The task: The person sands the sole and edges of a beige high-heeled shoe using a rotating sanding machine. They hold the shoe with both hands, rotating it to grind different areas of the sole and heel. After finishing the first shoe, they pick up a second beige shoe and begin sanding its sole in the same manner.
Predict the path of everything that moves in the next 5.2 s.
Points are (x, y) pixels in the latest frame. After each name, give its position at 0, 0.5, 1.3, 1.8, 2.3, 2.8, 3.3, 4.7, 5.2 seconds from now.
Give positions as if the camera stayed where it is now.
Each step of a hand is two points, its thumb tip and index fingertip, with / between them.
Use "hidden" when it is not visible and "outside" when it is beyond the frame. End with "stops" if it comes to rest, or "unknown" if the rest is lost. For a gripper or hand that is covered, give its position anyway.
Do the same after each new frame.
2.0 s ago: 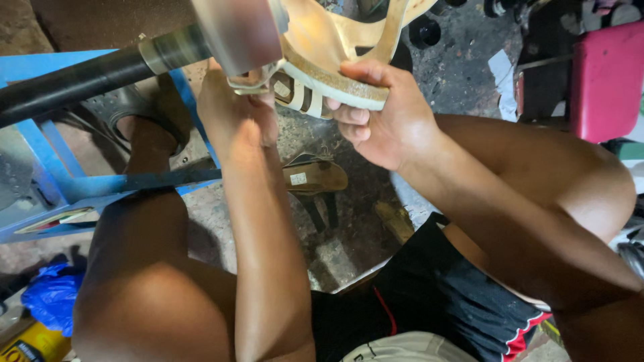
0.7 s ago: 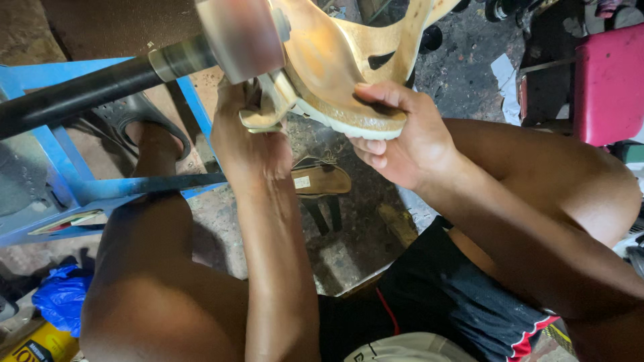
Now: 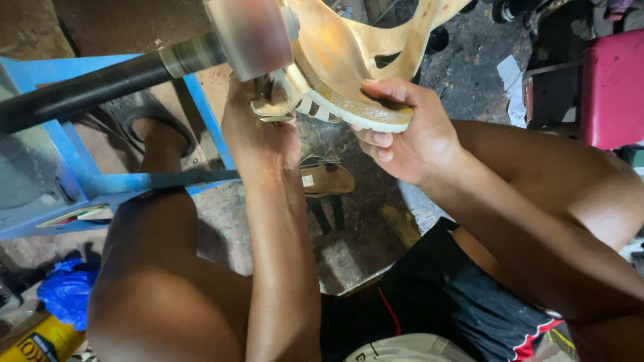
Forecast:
beige buckle-strap sandal: (337, 62) (342, 72) (367, 106) (393, 137) (362, 129) (375, 150) (397, 121) (385, 121) (385, 113)
left hand: (241, 71)/(253, 54) (243, 81)/(260, 60) (278, 123)/(289, 105) (316, 162)/(328, 137) (311, 130)/(307, 127) (321, 156)/(320, 151) (338, 119)/(345, 112) (315, 133)/(322, 110) (311, 121)/(317, 97)
right hand: (373, 81)/(358, 106) (380, 97)/(371, 121) (406, 132)/(395, 156) (437, 167)/(430, 188) (411, 159)/(399, 122) (427, 176)/(415, 143) (451, 154)/(432, 142) (439, 148)/(434, 163) (439, 144)/(420, 148)

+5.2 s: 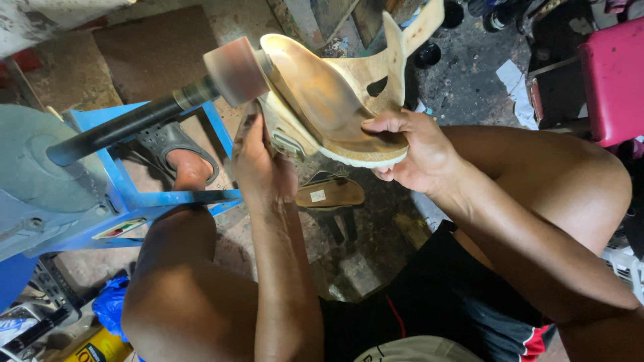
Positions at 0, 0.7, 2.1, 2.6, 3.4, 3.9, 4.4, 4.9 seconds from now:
beige buckle-strap sandal: (327, 103) (333, 115) (332, 111) (353, 132) (377, 194) stops
beige buckle-strap sandal: hidden hidden hidden hidden (297, 121) (333, 155) (353, 147) (364, 140)
left hand: (252, 114)/(258, 93) (257, 121)/(267, 104) (252, 121)/(265, 97) (290, 136)/(295, 142) (311, 133)/(289, 109) (317, 147)/(308, 147) (300, 161)/(310, 158) (352, 187)/(342, 162)
right hand: (371, 123)/(361, 131) (381, 134)/(368, 120) (380, 136)/(367, 127) (396, 162)/(377, 137) (346, 189)/(337, 152) (366, 125)/(385, 107) (368, 153)/(364, 114) (373, 136)/(370, 110)

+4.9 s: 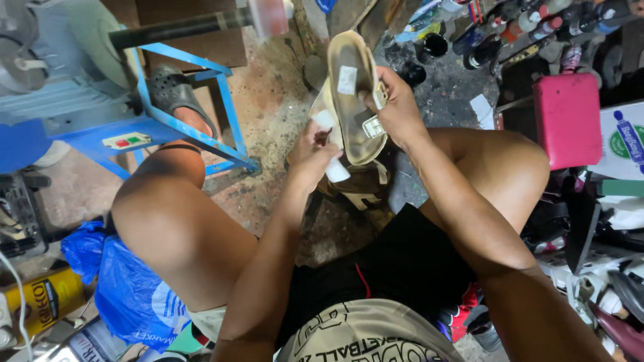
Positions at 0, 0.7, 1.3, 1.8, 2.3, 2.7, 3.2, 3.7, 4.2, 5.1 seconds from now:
beige buckle-strap sandal: (352, 103) (339, 98) (328, 66) (307, 56) (305, 56) (304, 58) (304, 62) (299, 62) (300, 67) (305, 56)
left hand: (338, 143)/(333, 123) (298, 97)/(300, 103) (280, 65)/(298, 67) (256, 47)/(271, 53) (250, 43)/(267, 48) (247, 45)/(262, 46) (249, 49)/(268, 52) (245, 47)/(259, 49) (240, 51)/(258, 45) (238, 56)/(256, 49)
right hand: (359, 97)/(360, 76) (344, 80)/(340, 75) (334, 49)/(325, 54) (312, 46)/(301, 52) (309, 44)/(298, 49) (308, 50)/(296, 55) (309, 53)/(295, 59) (303, 53)/(289, 56) (304, 55)/(292, 62) (306, 35)/(298, 40)

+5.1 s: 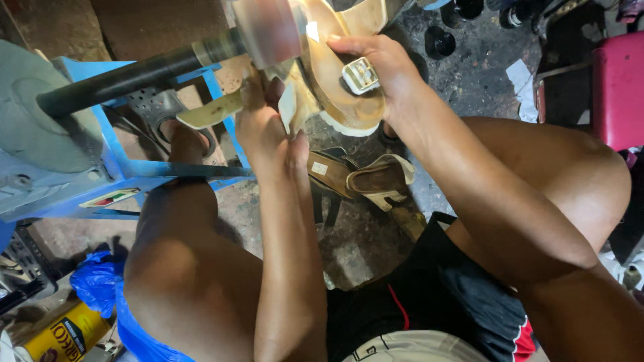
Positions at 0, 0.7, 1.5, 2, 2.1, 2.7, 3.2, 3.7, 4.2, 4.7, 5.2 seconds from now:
beige buckle-strap sandal: (334, 70) (337, 89) (342, 79) (345, 89) (340, 85) (350, 84) (355, 77) (346, 71) (341, 84) (346, 87) (343, 90)
left hand: (245, 82)/(267, 68) (278, 105)/(271, 93) (264, 95)/(277, 82) (271, 104)/(291, 90) (271, 99)/(286, 77) (278, 92)/(287, 81) (286, 80)/(295, 67) (303, 94)/(299, 77) (268, 84)/(277, 68) (270, 77)/(279, 60) (270, 81)/(284, 67)
right hand: (335, 42)/(321, 47) (344, 65)/(332, 61) (344, 52)/(337, 51) (349, 67)/(339, 65) (347, 60)/(335, 58) (361, 63)/(360, 36) (365, 44)/(363, 29) (355, 37)/(343, 30) (355, 56)/(343, 51) (352, 64)/(320, 38) (349, 66)/(321, 43)

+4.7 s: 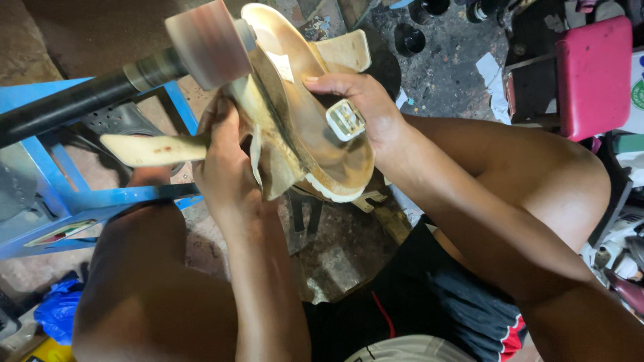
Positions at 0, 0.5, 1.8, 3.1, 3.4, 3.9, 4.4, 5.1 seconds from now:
beige buckle-strap sandal: (307, 106) (306, 107) (312, 108) (308, 112) (310, 113) (311, 116) (311, 118) (313, 92)
left hand: (223, 103)/(233, 83) (226, 106)/(241, 88) (241, 111)/(243, 80) (241, 118)/(224, 71) (235, 123)/(223, 72) (240, 118)/(224, 70) (239, 123)/(226, 73) (270, 123)/(281, 116)
right hand: (311, 83)/(277, 55) (310, 84)/(280, 59) (323, 83)/(315, 81) (325, 85)/(309, 69) (324, 86)/(320, 82) (326, 89)/(328, 91) (326, 95)/(323, 91) (328, 66)/(317, 54)

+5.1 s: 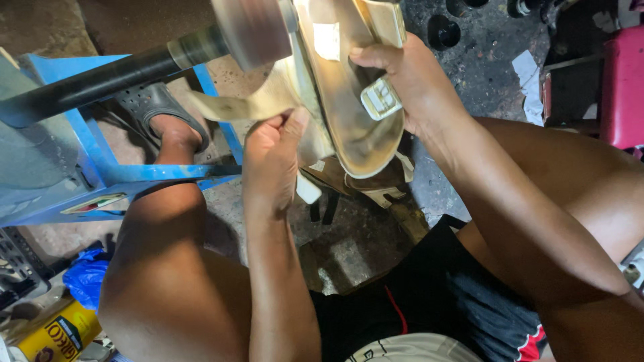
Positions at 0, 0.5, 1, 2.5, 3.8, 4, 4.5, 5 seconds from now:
beige buckle-strap sandal: (344, 80) (332, 50) (328, 44) (341, 49) (343, 67) stops
left hand: (300, 109)/(310, 103) (267, 70)/(282, 71) (255, 58)/(271, 47) (264, 60)/(282, 49) (254, 75)/(279, 68) (246, 67)/(271, 59) (241, 68)/(263, 48) (242, 70)/(263, 60)
right hand: (362, 54)/(351, 42) (344, 26)/(329, 25) (335, 10)/(315, 7) outside/(338, 4) (347, 22)/(335, 20) (340, 20)/(325, 22) (336, 16)/(325, 18) (339, 27)/(326, 26)

